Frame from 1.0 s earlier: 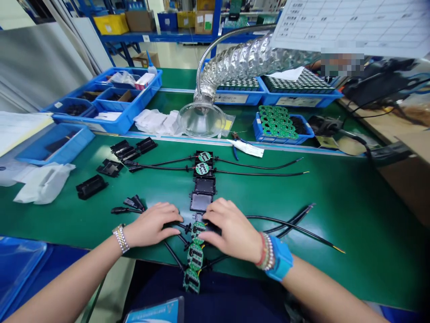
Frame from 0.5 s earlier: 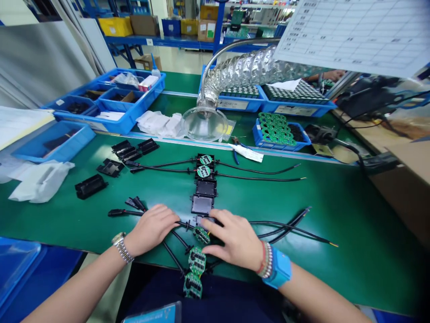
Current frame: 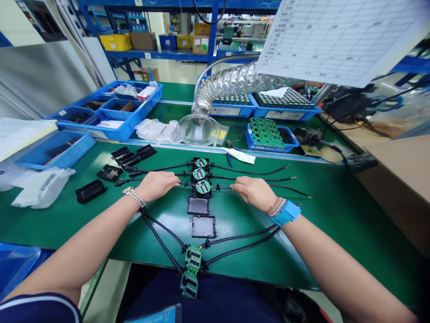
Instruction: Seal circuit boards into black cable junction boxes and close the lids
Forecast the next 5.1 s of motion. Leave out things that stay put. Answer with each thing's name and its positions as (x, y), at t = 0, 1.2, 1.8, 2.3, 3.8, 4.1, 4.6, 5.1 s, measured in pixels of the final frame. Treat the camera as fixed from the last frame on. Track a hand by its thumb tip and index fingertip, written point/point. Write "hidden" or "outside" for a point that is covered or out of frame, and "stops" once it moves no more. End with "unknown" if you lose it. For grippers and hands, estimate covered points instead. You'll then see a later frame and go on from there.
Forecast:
round green circuit board with black cables: (193, 258) (193, 261) (194, 263) (204, 230) (199, 204) stops
round green circuit board with black cables: (189, 284) (189, 284) (189, 284) (189, 284) (212, 226) (203, 225) (198, 226) (198, 226)
left hand: (179, 183)/(177, 183) (180, 242)/(181, 240) (180, 242)/(181, 240) (173, 219)/(178, 215) (170, 234)/(167, 236) (163, 226)/(161, 226) (161, 225)/(165, 214) (189, 181)/(194, 178)
right hand: (236, 187)/(235, 191) (191, 265)/(197, 256) (195, 264)/(200, 258) (216, 237)/(217, 214) (248, 218)/(246, 221) (240, 222)/(238, 225) (242, 207)/(239, 198) (254, 149)/(252, 151)

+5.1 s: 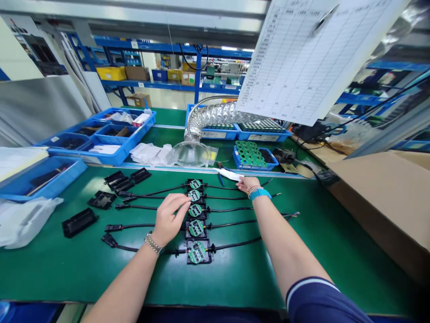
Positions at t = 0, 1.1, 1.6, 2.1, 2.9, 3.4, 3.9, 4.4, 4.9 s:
white sealant tube: (231, 175) (191, 202) (192, 207) (197, 207) (203, 175) (203, 175) (205, 178) (202, 175) (198, 176)
left hand: (187, 205)/(192, 202) (184, 215)/(181, 201) (186, 218)/(184, 204) (189, 215)/(188, 203) (212, 252)/(214, 242) (211, 250)/(213, 241) stops
right hand: (243, 170)/(241, 172) (200, 188)/(199, 205) (197, 195)/(194, 212) (195, 195)/(192, 217) (199, 169)/(207, 179) (198, 170)/(208, 179) (200, 173)/(209, 181) (197, 171)/(205, 178) (193, 171)/(201, 178)

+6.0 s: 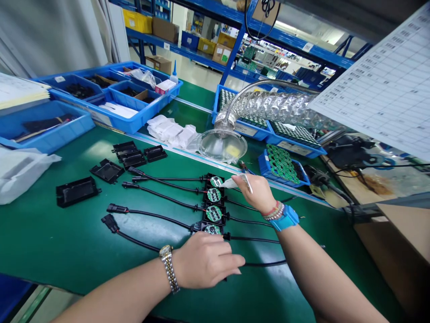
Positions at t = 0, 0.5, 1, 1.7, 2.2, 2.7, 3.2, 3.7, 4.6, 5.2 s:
white sealant tube: (236, 182) (233, 190) (235, 197) (226, 188) (229, 194) (234, 201) (237, 206) (241, 212) (229, 205) (236, 217)
left hand: (241, 273)/(240, 262) (241, 272)/(239, 262) (240, 272)/(239, 262) (241, 271)/(238, 263) (240, 271)/(237, 262) (219, 227)/(217, 228) (200, 210)/(200, 207) stops
right hand: (233, 178)/(237, 187) (231, 185)/(231, 194) (232, 193)/(235, 202) (222, 185)/(227, 195) (225, 190)/(230, 199) (229, 197)/(233, 204) (232, 200)/(236, 212) (236, 208)/(242, 219) (226, 202)/(231, 211) (227, 215)/(232, 220)

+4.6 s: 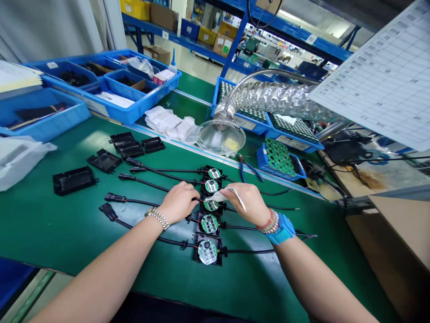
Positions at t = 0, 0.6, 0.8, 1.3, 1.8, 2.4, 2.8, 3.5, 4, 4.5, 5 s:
white sealant tube: (226, 195) (233, 207) (239, 213) (238, 227) (242, 238) (229, 226) (230, 229) (241, 246) (263, 263) (253, 281) (257, 296)
left hand: (198, 201)/(199, 201) (198, 201)/(199, 201) (199, 201)/(200, 197) (192, 224)/(194, 219) (193, 223)/(194, 221) (192, 223)/(195, 221) (192, 223)/(193, 221) (193, 224)/(194, 219) (192, 251)/(194, 244) stops
right hand: (223, 191)/(227, 201) (224, 203)/(228, 209) (230, 207)/(234, 214) (230, 219)/(232, 226) (233, 229)/(239, 237) (221, 218)/(223, 223) (223, 221)/(227, 227) (233, 235)/(238, 243) (249, 243)/(249, 258) (239, 258)/(241, 269) (243, 278)/(249, 284)

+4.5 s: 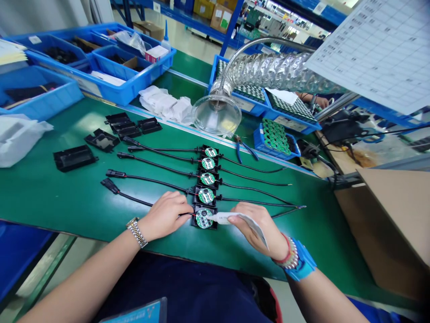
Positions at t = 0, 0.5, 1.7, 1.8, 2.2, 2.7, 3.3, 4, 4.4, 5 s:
round green circuit board with black cables: (204, 218) (204, 218) (204, 218) (204, 218) (204, 218) (204, 218) (204, 218) (214, 227) (214, 225) (208, 223)
black junction box base: (204, 217) (204, 217) (204, 217) (204, 217) (204, 217) (204, 217) (204, 217) (214, 222) (214, 223) (208, 222)
white sealant tube: (238, 221) (240, 231) (232, 231) (235, 234) (237, 245) (260, 168) (253, 152) stops
left hand: (191, 215)/(192, 215) (191, 216)/(193, 215) (192, 216)/(193, 215) (191, 216)/(193, 215) (192, 215)/(192, 215) (189, 214)/(191, 215) (192, 213)/(192, 214) (201, 224)/(202, 225) (205, 219)/(201, 223) (201, 239)/(205, 231)
right hand: (230, 216)/(232, 227) (233, 229)/(239, 237) (222, 229)/(230, 233) (222, 232)/(231, 236) (221, 241)/(234, 243) (258, 162)/(256, 168) (255, 157)/(251, 157) (244, 223)/(237, 222) (247, 247)/(235, 241) (234, 244)/(224, 239)

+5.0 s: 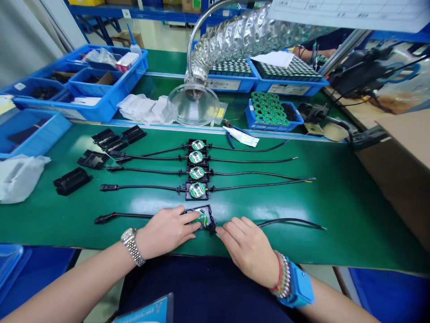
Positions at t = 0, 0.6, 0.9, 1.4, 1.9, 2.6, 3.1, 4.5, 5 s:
round green circuit board with black cables: (200, 218) (199, 218) (200, 218) (200, 218) (198, 219) (198, 219) (198, 219) (200, 220) (200, 234)
black junction box base: (201, 217) (200, 217) (200, 217) (200, 218) (198, 218) (199, 219) (199, 219) (200, 219) (200, 233)
left hand: (194, 235)/(200, 226) (194, 233)/(200, 226) (194, 234)/(199, 226) (193, 234)/(200, 226) (193, 233)/(198, 226) (183, 226)/(190, 217) (185, 216)/(183, 223) (184, 221)/(184, 224) (182, 232)/(181, 238)
right hand: (223, 236)/(216, 231) (221, 218)/(215, 216) (223, 216)/(220, 220) (217, 220)/(216, 221) (207, 231)/(200, 217) (202, 231)/(195, 220) (202, 231)/(195, 220) (219, 219)/(212, 221) (220, 231)/(215, 233)

